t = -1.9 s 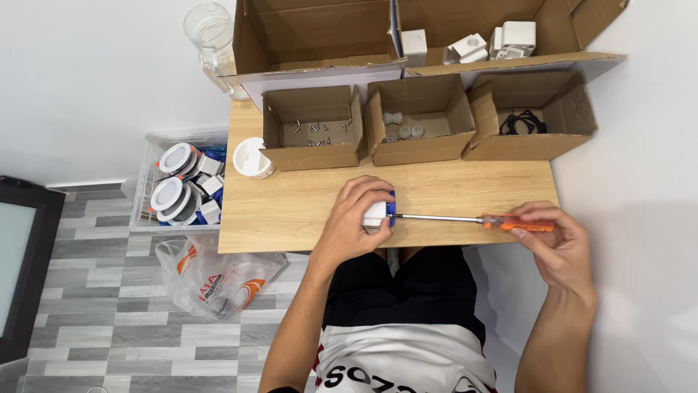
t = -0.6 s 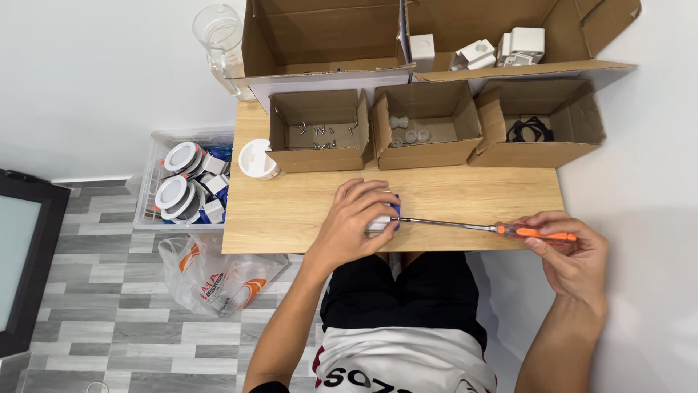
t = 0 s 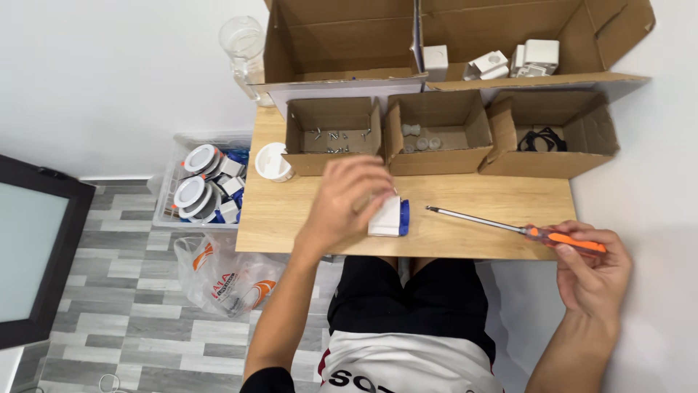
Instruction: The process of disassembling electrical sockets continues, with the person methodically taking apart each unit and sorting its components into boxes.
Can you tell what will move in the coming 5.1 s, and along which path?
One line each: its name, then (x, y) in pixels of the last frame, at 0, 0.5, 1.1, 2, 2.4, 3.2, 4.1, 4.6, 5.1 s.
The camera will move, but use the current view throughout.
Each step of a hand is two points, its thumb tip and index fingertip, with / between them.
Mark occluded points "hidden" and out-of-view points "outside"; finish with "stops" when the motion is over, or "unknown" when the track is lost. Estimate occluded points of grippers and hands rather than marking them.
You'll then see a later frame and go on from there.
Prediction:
orange-handled screwdriver: (519, 230) (524, 226) (516, 233) (500, 240) (498, 244) (495, 241) (493, 244) (508, 234) (513, 236)
left hand: (390, 196)/(391, 191) (396, 211)/(396, 179) (402, 231)/(405, 204) (413, 233)/(411, 221) (412, 234)/(411, 222) (407, 232)/(410, 223) (406, 234)/(408, 226) stops
right hand: (561, 248)/(576, 240) (571, 239)/(582, 227) (572, 237)/(578, 237) (553, 243)/(560, 244) (548, 237)/(546, 252) (529, 260)/(539, 248) (536, 237)/(524, 246) (538, 251)/(547, 219) (552, 253)/(565, 241)

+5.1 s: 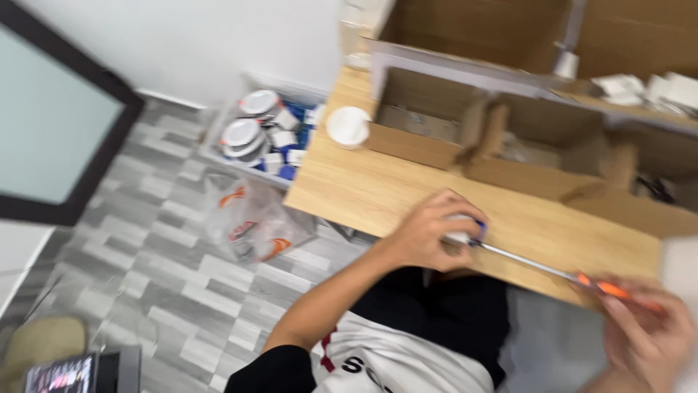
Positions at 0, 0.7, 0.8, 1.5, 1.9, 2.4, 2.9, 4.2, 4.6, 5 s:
orange-handled screwdriver: (571, 278) (565, 280) (564, 277) (561, 282) (563, 278) (560, 278) (567, 282) (564, 262) (579, 279) (581, 275)
white socket housing: (460, 230) (460, 227) (459, 226) (462, 226) (462, 228) (463, 229) (463, 225) (465, 207) (461, 220) (467, 204)
blue and black socket insert: (478, 231) (478, 231) (477, 230) (479, 230) (479, 232) (480, 233) (481, 229) (487, 213) (485, 221) (489, 207)
left hand: (466, 240)/(477, 236) (465, 241)/(478, 236) (465, 240)/(477, 235) (470, 239)/(479, 235) (469, 242)/(480, 238) (471, 241)/(480, 239) (476, 241)/(478, 236) (470, 231)/(469, 182) (472, 246)/(481, 207) (466, 226)/(490, 208)
right hand: (610, 309)/(633, 302) (604, 309)/(630, 305) (602, 307)/(636, 296) (608, 315)/(637, 310) (613, 308)/(621, 271) (599, 308)/(618, 314) (609, 303)/(623, 297) (623, 297)/(624, 284) (667, 304)/(660, 299) (672, 297)/(661, 295)

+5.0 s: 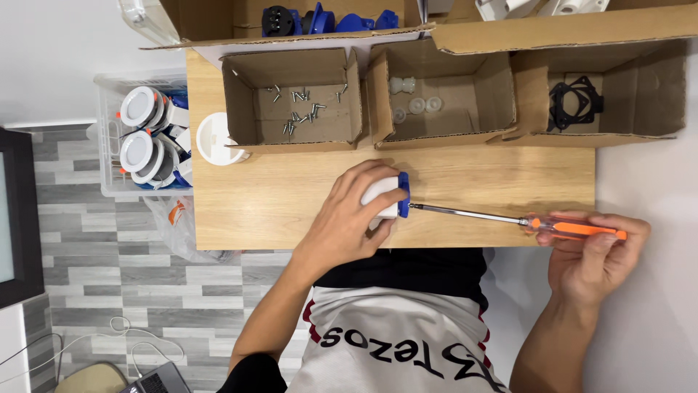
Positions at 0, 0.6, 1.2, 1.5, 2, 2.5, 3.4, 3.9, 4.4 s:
orange-handled screwdriver: (521, 222) (515, 224) (506, 221) stops
left hand: (388, 220)/(405, 196) (405, 214)/(410, 195) (396, 214)/(406, 197) (389, 214)/(402, 199) stops
right hand: (609, 231)/(600, 222) (597, 224)/(588, 218) (567, 223)/(563, 217) (545, 236)/(552, 231) (547, 216)/(535, 192) (543, 223)/(549, 209) (554, 227)/(567, 211) (571, 216)/(552, 194) (545, 232)/(556, 220)

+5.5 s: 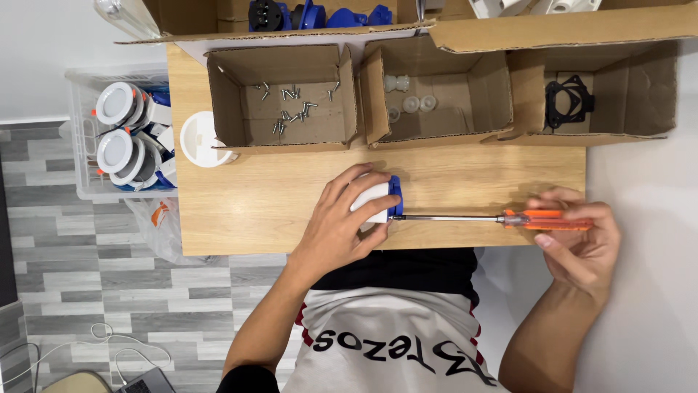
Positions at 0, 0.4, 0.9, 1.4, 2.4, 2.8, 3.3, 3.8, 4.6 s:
orange-handled screwdriver: (496, 218) (494, 220) (492, 220) (497, 220) (504, 226) (520, 237) (512, 197) (481, 192) (489, 206)
left hand: (386, 218)/(396, 201) (385, 222)/(397, 201) (388, 220)/(396, 205) (388, 218)/(393, 206) (393, 214)/(393, 219) (396, 216)/(395, 219) (362, 210)/(365, 203) (284, 101)/(283, 104) (385, 196)/(374, 169)
right hand: (540, 239)/(564, 221) (542, 226)/(547, 220) (549, 209)/(532, 213) (545, 237)/(569, 206) (553, 244)/(584, 238) (571, 262)/(612, 262) (547, 221)/(580, 222) (512, 213)/(529, 204) (400, 231)/(402, 165)

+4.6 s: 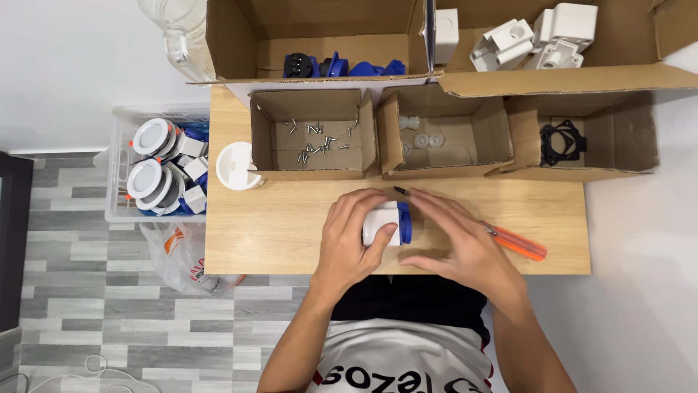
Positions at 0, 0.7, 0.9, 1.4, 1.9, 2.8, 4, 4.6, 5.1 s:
orange-handled screwdriver: (487, 228) (487, 228) (487, 228) (487, 228) (487, 228) (487, 228) (463, 231) (464, 286) (447, 309)
white socket housing: (381, 223) (362, 217) (359, 216) (352, 216) stops
blue and black socket insert: (405, 223) (420, 234) (424, 243) (452, 281) (463, 297) (511, 289) (379, 293) (351, 259) (397, 259)
black rubber gasket: hidden (423, 233) (426, 243) (451, 280) (459, 310) hidden hidden hidden hidden
left hand: (394, 223)/(384, 199) (378, 213)/(369, 195) (405, 227)/(409, 214) (443, 259)/(450, 260) (457, 299)/(465, 305) (584, 159)/(584, 163) (356, 297)/(381, 261) (319, 242)/(348, 226) (370, 232)/(399, 230)
right hand: (407, 257)/(409, 196) (414, 256)/(418, 204) (410, 267)/(423, 214) (425, 292)/(459, 242) (435, 314)/(484, 266) (480, 296)/(541, 273) (470, 256)/(491, 225) (476, 313)/(468, 276) (456, 335)/(453, 300)

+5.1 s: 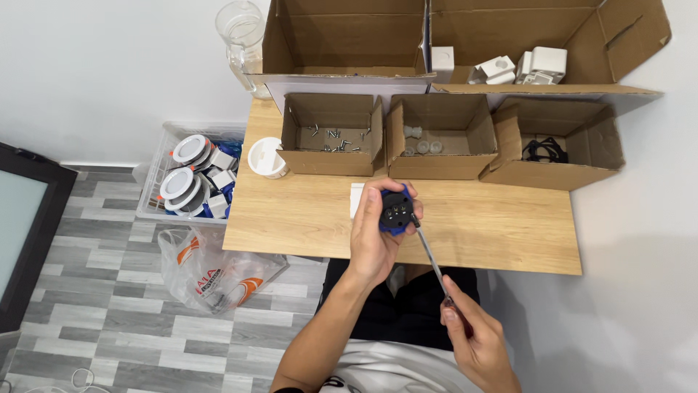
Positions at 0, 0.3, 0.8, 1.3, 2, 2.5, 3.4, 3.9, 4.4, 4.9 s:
orange-handled screwdriver: (442, 284) (445, 278) (444, 286) (435, 300) (425, 300) (431, 290) (428, 299) (429, 297) (429, 310) (426, 295)
blue and black socket insert: (396, 211) (401, 213) (406, 215) (403, 220) (399, 218) (397, 216) (402, 220) (398, 224) stops
left hand: (375, 190)/(399, 192) (383, 195)/(404, 198) (389, 194)/(408, 201) (383, 199)/(401, 206) (383, 197)/(398, 203) (382, 198)/(397, 203) (387, 204)/(402, 209) (383, 206)/(398, 212) (378, 208)/(395, 212) (378, 209)/(394, 213)
right hand: (450, 313)/(448, 279) (449, 310)/(451, 281) (448, 316)/(449, 284) (443, 326)/(439, 289) (434, 323)/(427, 288) (433, 310)/(435, 285) (437, 320)/(432, 288) (439, 317)/(433, 285) (443, 328)/(431, 298) (430, 315)/(429, 289)

